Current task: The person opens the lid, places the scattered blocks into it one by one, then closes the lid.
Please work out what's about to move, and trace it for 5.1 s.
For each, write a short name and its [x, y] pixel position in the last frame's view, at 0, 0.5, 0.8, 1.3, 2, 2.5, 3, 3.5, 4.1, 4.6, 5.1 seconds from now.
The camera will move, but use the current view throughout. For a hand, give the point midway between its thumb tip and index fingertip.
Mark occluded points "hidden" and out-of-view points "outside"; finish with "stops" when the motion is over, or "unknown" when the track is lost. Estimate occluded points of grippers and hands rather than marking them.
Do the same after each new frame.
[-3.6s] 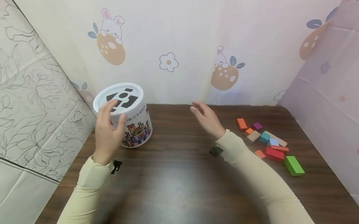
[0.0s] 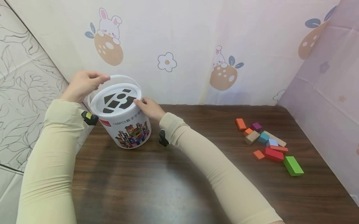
white printed toy bucket: [125, 121] [125, 121] [128, 120] [147, 121] [183, 132] [194, 143] [193, 145] stops
white shape-sorter lid: [116, 100] [116, 100] [122, 99] [142, 97] [181, 108] [194, 122] stops
left hand: [115, 77] [119, 77] [125, 75] [144, 72] [187, 84] [204, 96] [203, 99] [200, 100] [183, 95] [179, 101] [181, 119]

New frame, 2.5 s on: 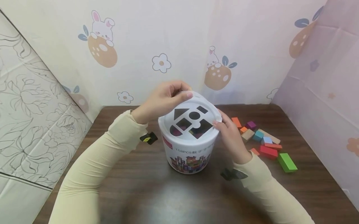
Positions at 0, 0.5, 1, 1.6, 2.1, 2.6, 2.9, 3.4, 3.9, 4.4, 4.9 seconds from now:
left hand: [198, 95] [197, 99] [194, 100] [177, 95] [174, 102] [177, 120] [176, 123] [170, 106] [183, 119] [196, 144] [199, 147]

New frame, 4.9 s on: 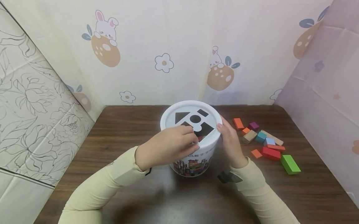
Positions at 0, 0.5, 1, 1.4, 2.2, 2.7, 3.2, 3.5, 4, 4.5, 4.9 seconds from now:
white shape-sorter lid: [191, 124] [191, 124] [191, 124] [191, 124] [191, 123] [190, 118] [190, 113] [189, 103] [157, 97] [142, 115] [139, 131]
left hand: [202, 147] [203, 148] [204, 149] [204, 149] [204, 146] [203, 138] [200, 125] [188, 114] [149, 100] [131, 110] [128, 123]

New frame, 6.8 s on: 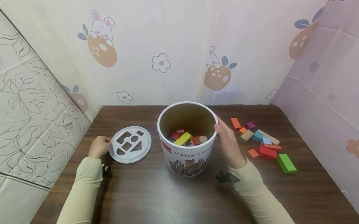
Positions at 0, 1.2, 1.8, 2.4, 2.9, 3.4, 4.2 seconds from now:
left hand: [114, 144] [132, 123] [160, 118] [170, 117] stops

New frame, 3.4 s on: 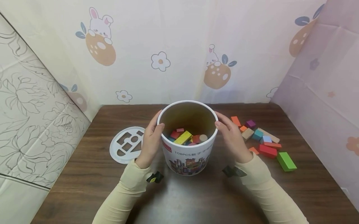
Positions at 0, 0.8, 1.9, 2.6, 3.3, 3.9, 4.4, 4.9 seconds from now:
orange rectangular block: [236, 121] [236, 121] [234, 120] [224, 105] [204, 104] [182, 123] hidden hidden
right hand: [220, 116] [240, 101] [242, 123] [229, 108] [208, 105] [186, 126] [184, 129] [196, 120]

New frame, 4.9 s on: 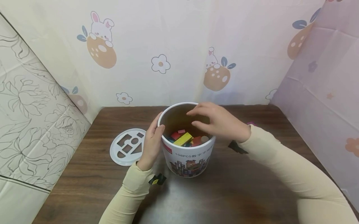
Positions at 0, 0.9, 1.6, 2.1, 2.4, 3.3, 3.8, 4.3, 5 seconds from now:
short natural wood block: hidden [246, 136] [245, 137] [245, 137] [246, 137] [245, 128] [235, 114] [216, 105] [184, 123]
right hand: [196, 121] [243, 115] [249, 136] [251, 139] [251, 137] [251, 129] [243, 116] [222, 106] [189, 128]

